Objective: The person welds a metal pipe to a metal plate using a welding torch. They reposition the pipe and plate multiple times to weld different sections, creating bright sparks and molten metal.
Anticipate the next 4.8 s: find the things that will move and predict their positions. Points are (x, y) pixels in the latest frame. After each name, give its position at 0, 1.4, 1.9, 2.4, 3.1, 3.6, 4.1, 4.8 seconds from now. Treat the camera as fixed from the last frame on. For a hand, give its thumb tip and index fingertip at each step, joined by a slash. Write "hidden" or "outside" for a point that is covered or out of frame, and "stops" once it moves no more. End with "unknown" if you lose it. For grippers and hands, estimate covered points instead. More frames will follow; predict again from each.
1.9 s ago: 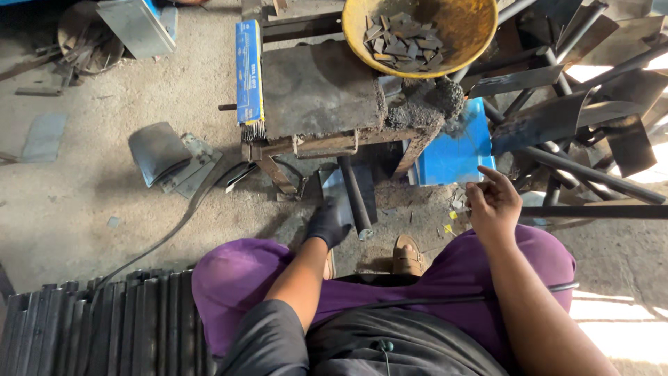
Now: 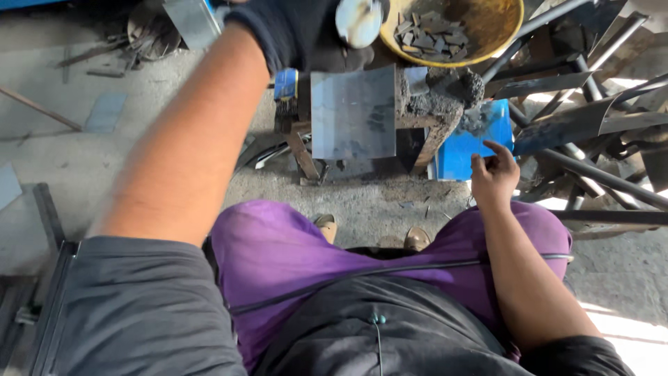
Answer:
steel pipe with attached metal plate: (353, 89) (350, 82) (356, 69) (348, 55) (317, 104) (328, 101) (351, 67) (351, 67)
left hand: (362, 57)/(373, 20) (381, 42)/outside (381, 36)/outside (288, 55)/(265, 24) (299, 156)/(298, 158) (304, 147)/(308, 147) (349, 126)/(356, 140) (373, 153)/(376, 151)
right hand: (476, 156)/(484, 143) (363, 130)/(384, 99) (369, 139)/(380, 102) (408, 102)/(420, 83) (443, 52)/(445, 53) (446, 45)/(444, 33) (407, 107)/(405, 102) (541, 195)/(556, 176)

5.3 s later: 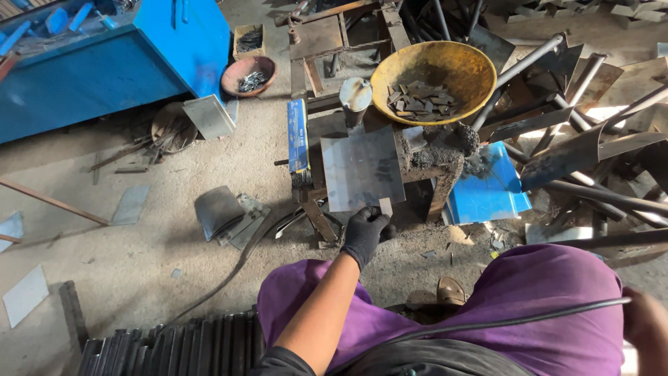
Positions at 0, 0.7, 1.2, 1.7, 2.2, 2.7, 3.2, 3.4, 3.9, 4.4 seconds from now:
steel pipe with attached metal plate: (359, 149) (359, 149) (356, 153) (364, 158) (357, 155) (342, 161) (331, 158) (329, 157) stops
welding electrode holder with cable: hidden (513, 149) (445, 174) (441, 177) (430, 182) (418, 180) (413, 180) (414, 181) (412, 181) (412, 187)
small flat metal piece: (385, 206) (355, 154) hidden hidden hidden hidden (351, 145) stops
left hand: (387, 215)/(388, 214) (356, 163)/(350, 168) (369, 153)/(367, 155) (340, 153)/(342, 155) (362, 156)/(360, 153) (352, 158)/(341, 150) (355, 150)/(346, 151) stops
right hand: (588, 281)/(586, 269) (529, 130)/(520, 139) (438, 169)/(441, 168) (433, 172)/(438, 171) (430, 169)/(426, 175) (418, 167)/(415, 175) (407, 168)/(411, 173) (407, 170)/(412, 174) (401, 175)/(409, 176) (410, 176)/(412, 180)

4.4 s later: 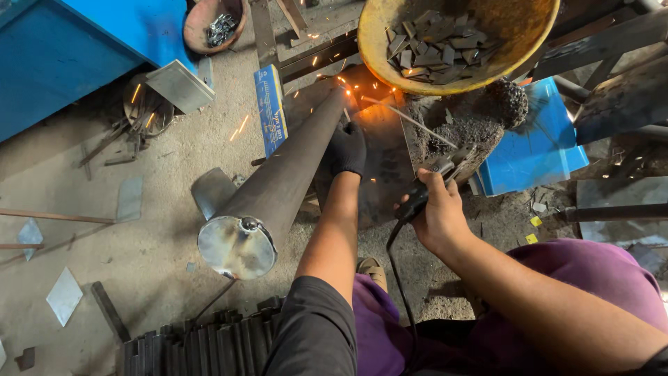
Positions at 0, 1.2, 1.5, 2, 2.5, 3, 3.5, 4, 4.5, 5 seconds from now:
steel pipe with attached metal plate: (311, 162) (306, 159) (306, 160) (317, 159) (380, 143) (348, 160) (311, 152) (309, 149) (304, 144) (304, 145)
welding electrode holder with cable: (428, 186) (419, 190) (419, 190) (439, 183) (466, 180) (469, 150) (428, 157) (420, 164) (415, 164) (409, 172)
left hand: (350, 120)/(343, 116) (351, 123)/(348, 120) (351, 124)/(348, 121) (351, 122)/(350, 125) (349, 130)/(320, 115) (343, 138)/(329, 109) (329, 137)/(318, 117) (328, 142)/(312, 123) (320, 141)/(304, 125) (317, 141)/(299, 122)
right hand: (424, 173)/(429, 173) (418, 171)/(415, 182) (418, 172)/(415, 183) (443, 165)/(442, 168) (470, 160)/(458, 168) (439, 159)/(467, 135) (402, 181)/(437, 139) (396, 184)/(428, 145) (393, 189)/(424, 148) (389, 196)/(418, 152)

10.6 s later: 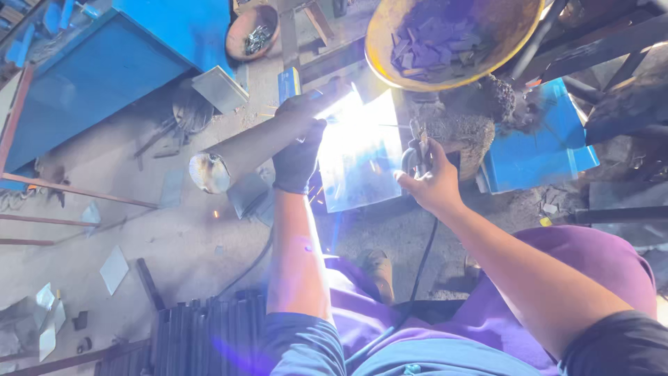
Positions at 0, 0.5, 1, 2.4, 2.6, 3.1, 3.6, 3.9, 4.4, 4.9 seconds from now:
steel pipe with attached metal plate: (310, 131) (348, 130) (395, 75) (390, 73) stops
welding electrode holder with cable: (417, 154) (430, 139) (373, 186) (359, 177) stops
left hand: (325, 123)/(312, 103) (339, 185)/(331, 186) (384, 191)/(383, 211) (385, 193)/(388, 205) (385, 190)/(388, 203) (389, 191)/(393, 202) stops
right hand: (398, 175)/(417, 144) (410, 151)/(428, 126) (382, 198)/(380, 168) (372, 187)/(364, 163) (373, 187)/(364, 164) (376, 186)/(367, 162) stops

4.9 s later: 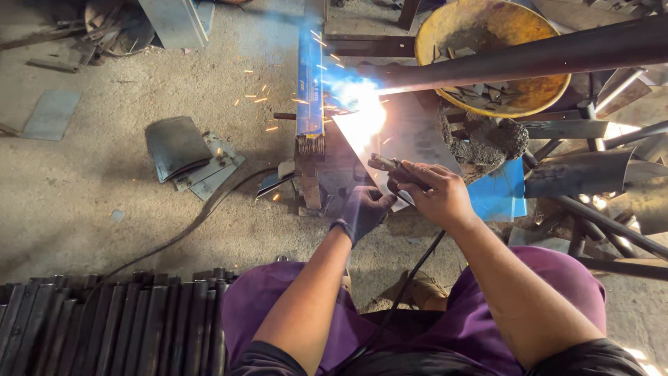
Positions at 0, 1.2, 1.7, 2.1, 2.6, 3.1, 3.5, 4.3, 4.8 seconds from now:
steel pipe with attached metal plate: (438, 89) (438, 89) (437, 91) (438, 98) (444, 100) (435, 98) (435, 94) (394, 101) (369, 103)
welding electrode holder with cable: (403, 173) (404, 174) (404, 175) (480, 160) (628, 299) (585, 316) (638, 348) (638, 348) (598, 322)
small flat metal piece: hidden hidden hidden (372, 109) (381, 110) hidden hidden (423, 129) (401, 119)
left hand: (395, 196)/(389, 210) (392, 197)/(387, 209) (393, 199)/(386, 210) (394, 197)/(381, 212) (384, 180)/(372, 187) (498, 81)/(510, 32) (490, 54)/(480, 27) (337, 25)/(303, 34) (337, 90)/(314, 83)
right hand: (401, 186)/(405, 161) (401, 188)/(406, 163) (403, 188)/(407, 163) (485, 161)/(483, 148) (643, 289)/(612, 282) (609, 312)/(589, 320) (588, 372)/(573, 358) outside/(527, 358) (595, 319)/(594, 320)

